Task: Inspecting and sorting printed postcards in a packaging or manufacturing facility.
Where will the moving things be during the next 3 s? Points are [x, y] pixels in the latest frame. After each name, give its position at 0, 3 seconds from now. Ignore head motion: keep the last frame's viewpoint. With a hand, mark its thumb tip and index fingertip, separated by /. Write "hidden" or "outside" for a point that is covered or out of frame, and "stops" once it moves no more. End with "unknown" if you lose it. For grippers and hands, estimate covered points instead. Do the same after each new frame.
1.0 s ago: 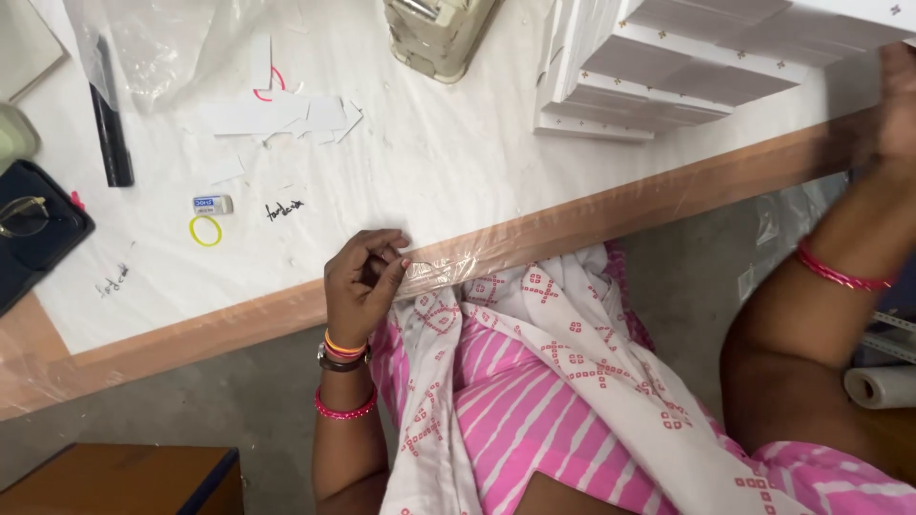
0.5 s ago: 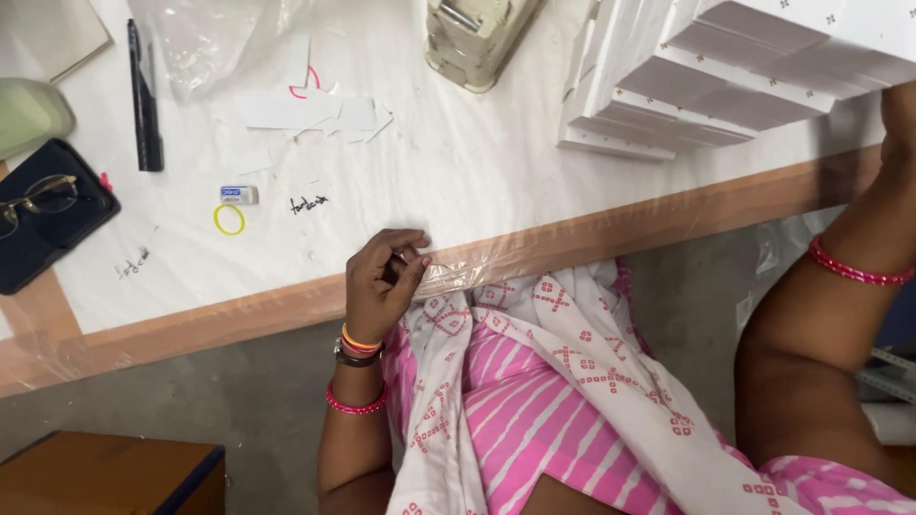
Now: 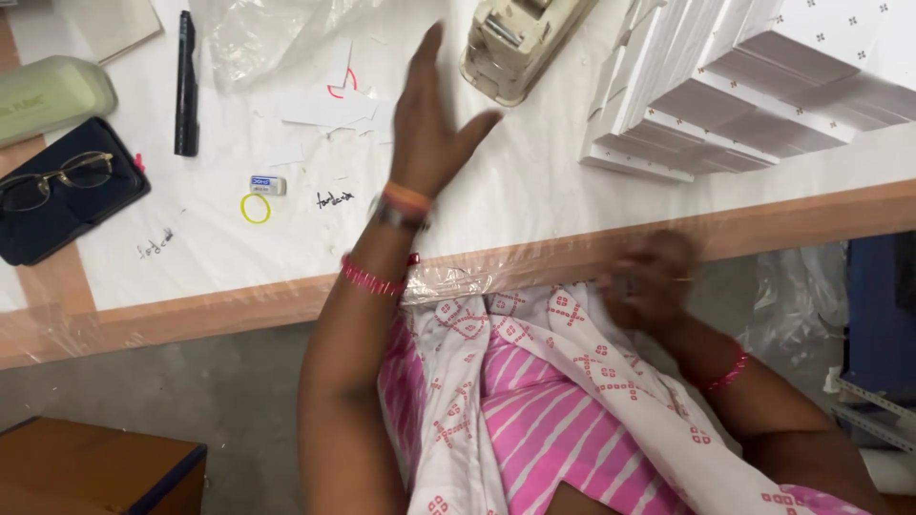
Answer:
left hand: [497, 115]/[437, 27] outside
right hand: [589, 278]/[597, 267] [548, 231]/[565, 220]

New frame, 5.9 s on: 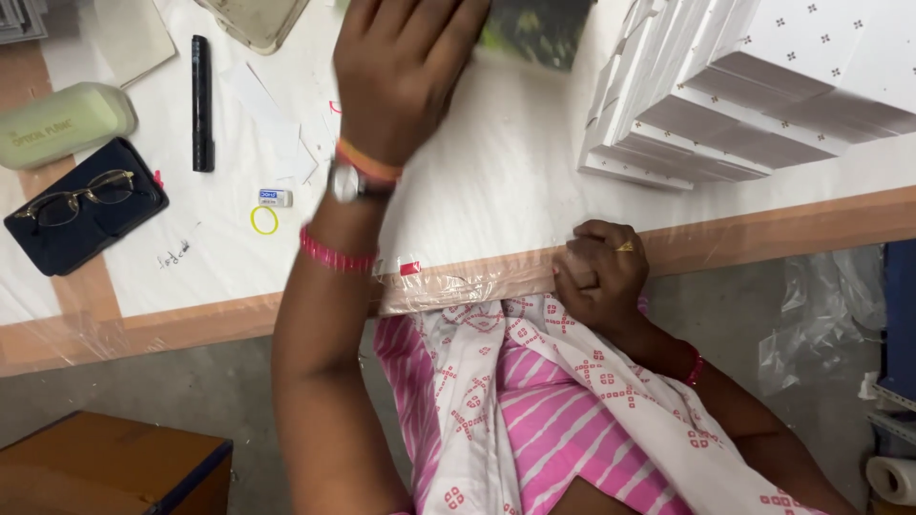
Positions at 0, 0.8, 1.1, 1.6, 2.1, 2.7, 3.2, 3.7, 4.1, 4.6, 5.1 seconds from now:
stack of printed postcards: [506, 61] [441, 215] [443, 206] [460, 221] [468, 217] [492, 205] [483, 207] [472, 198] [480, 190] [481, 194] [464, 227]
right hand: [558, 260]/[572, 244] [491, 197]/[486, 198] [473, 232]/[472, 158] [493, 305]/[455, 193] [509, 260]/[448, 200] [530, 197]/[461, 195] [529, 190]/[438, 200] [538, 195]/[443, 190] [544, 203]/[466, 196] [529, 232]/[470, 200] [503, 287]/[458, 203]

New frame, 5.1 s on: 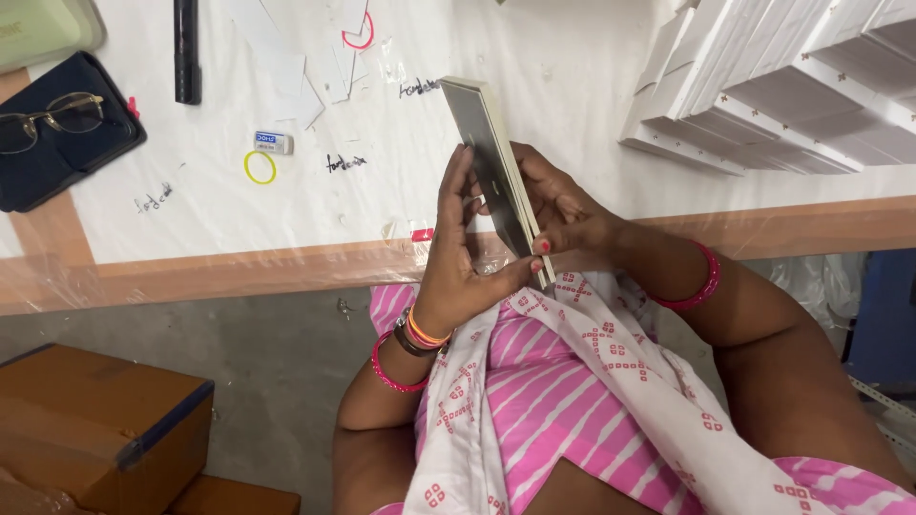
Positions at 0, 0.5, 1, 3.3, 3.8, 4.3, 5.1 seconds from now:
stack of printed postcards: [497, 175] [499, 172] [507, 168] [476, 109] [476, 111] [477, 114] [525, 171]
right hand: [539, 246]/[489, 147] [539, 244]/[490, 143] [546, 231]/[499, 137] [527, 168]/[557, 84] [526, 167]/[552, 90] [531, 166]/[550, 90] [543, 193]/[550, 139]

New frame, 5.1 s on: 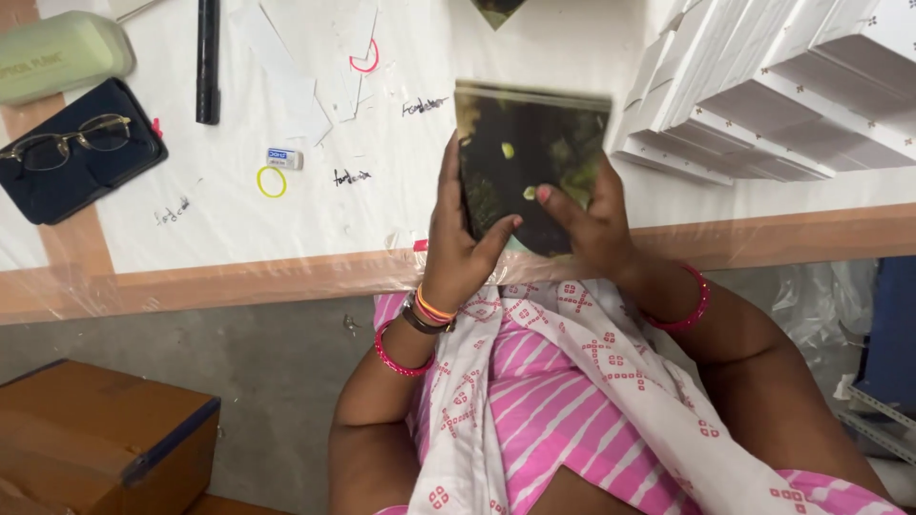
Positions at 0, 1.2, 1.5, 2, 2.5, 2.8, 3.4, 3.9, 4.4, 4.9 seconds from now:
stack of printed postcards: [530, 166] [531, 181] [529, 176] [527, 190] [505, 161] [503, 164] [504, 167] [528, 176] [541, 179] [548, 190]
black marker pen: [208, 59] [185, 77] stops
white and blue eraser: [283, 157] [192, 141] [198, 137] stops
white paper scraps: [315, 83] [261, 64] [236, 76] stops
red rubber band: [364, 56] [257, 42] stops
left hand: [517, 223]/[455, 139] [332, 109]/[276, 51] [551, 272]/[457, 168] [549, 282]/[458, 181] [536, 241]/[457, 162] [534, 240]/[448, 159] [530, 246]/[451, 158] [561, 265]/[472, 171] [569, 273]/[482, 168] [555, 272]/[492, 171]
right hand: [547, 187]/[553, 136] [548, 191]/[537, 178] [546, 215]/[529, 183] [567, 230]/[535, 182] [537, 181]/[532, 138] [543, 179]/[525, 151] [540, 191]/[526, 150] [569, 209]/[527, 162] [570, 214]/[532, 160] [571, 224]/[539, 154]

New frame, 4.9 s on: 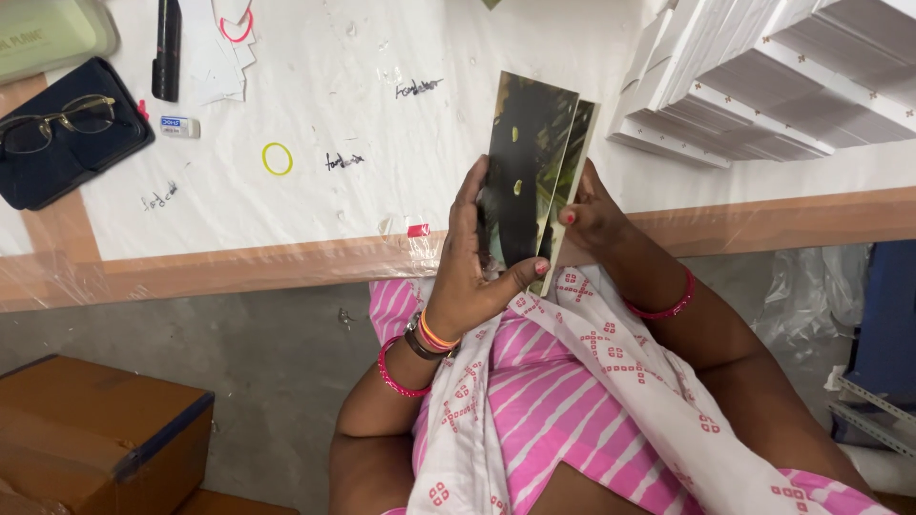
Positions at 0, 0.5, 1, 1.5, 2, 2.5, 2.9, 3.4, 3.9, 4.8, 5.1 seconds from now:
stack of printed postcards: [538, 179] [547, 170] [538, 173] [533, 173] [543, 162] [551, 167] [553, 167] [545, 167] [554, 159] [577, 152] [564, 160]
single printed postcard: hidden [507, 162] [513, 162] [505, 163] [510, 145] [518, 132] [520, 153] [447, 152] [433, 151] [395, 129] [384, 132]
left hand: [546, 264]/[481, 160] [517, 254]/[477, 164] [525, 261]/[479, 164] [514, 261]/[470, 160] [525, 277]/[496, 180] [510, 228]/[504, 202] [530, 248]/[486, 170] [416, 216]/[447, 192] [406, 195]/[426, 178] [360, 166]/[353, 155] [354, 165]/[313, 142]
right hand: [563, 213]/[530, 142] [560, 212]/[507, 149] [526, 228]/[504, 150] [525, 231]/[495, 153] [543, 191]/[496, 153] [575, 130]/[497, 120] [535, 222]/[507, 148] [558, 202]/[516, 154] [597, 161]/[534, 155] [656, 134]/[534, 116] [642, 138]/[519, 124]

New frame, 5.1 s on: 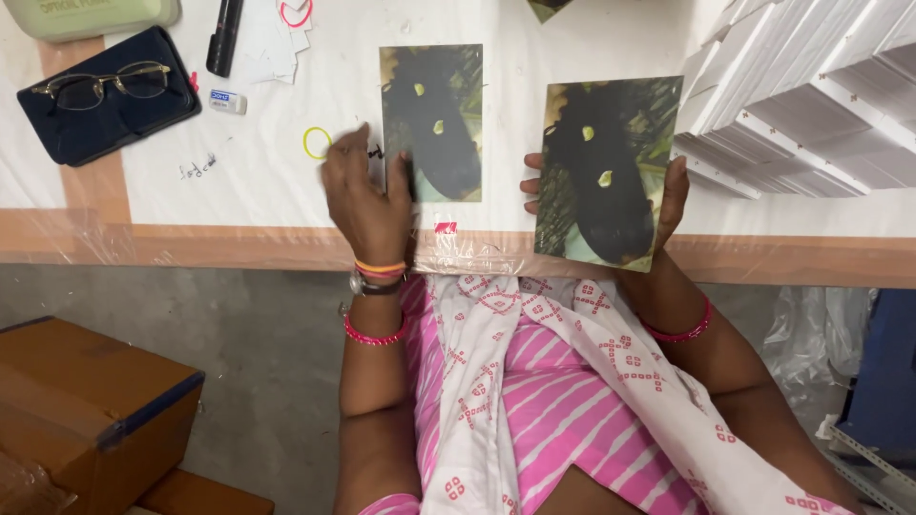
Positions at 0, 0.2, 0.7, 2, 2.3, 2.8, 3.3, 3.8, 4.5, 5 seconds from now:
left hand: [398, 152]/[363, 124] [546, 247]/[468, 161] [609, 285]/[522, 163] [581, 274]/[535, 169] [583, 276]/[532, 163] [577, 272]/[538, 165] [566, 290]/[553, 183] [570, 276]/[569, 218] [568, 279]/[566, 231] [561, 266]/[564, 233]
right hand: [690, 158]/[565, 132] [675, 182]/[571, 130] [639, 209]/[565, 132] [607, 238]/[574, 130] [592, 231]/[567, 132] [590, 232]/[571, 127] [595, 214]/[568, 127] stops

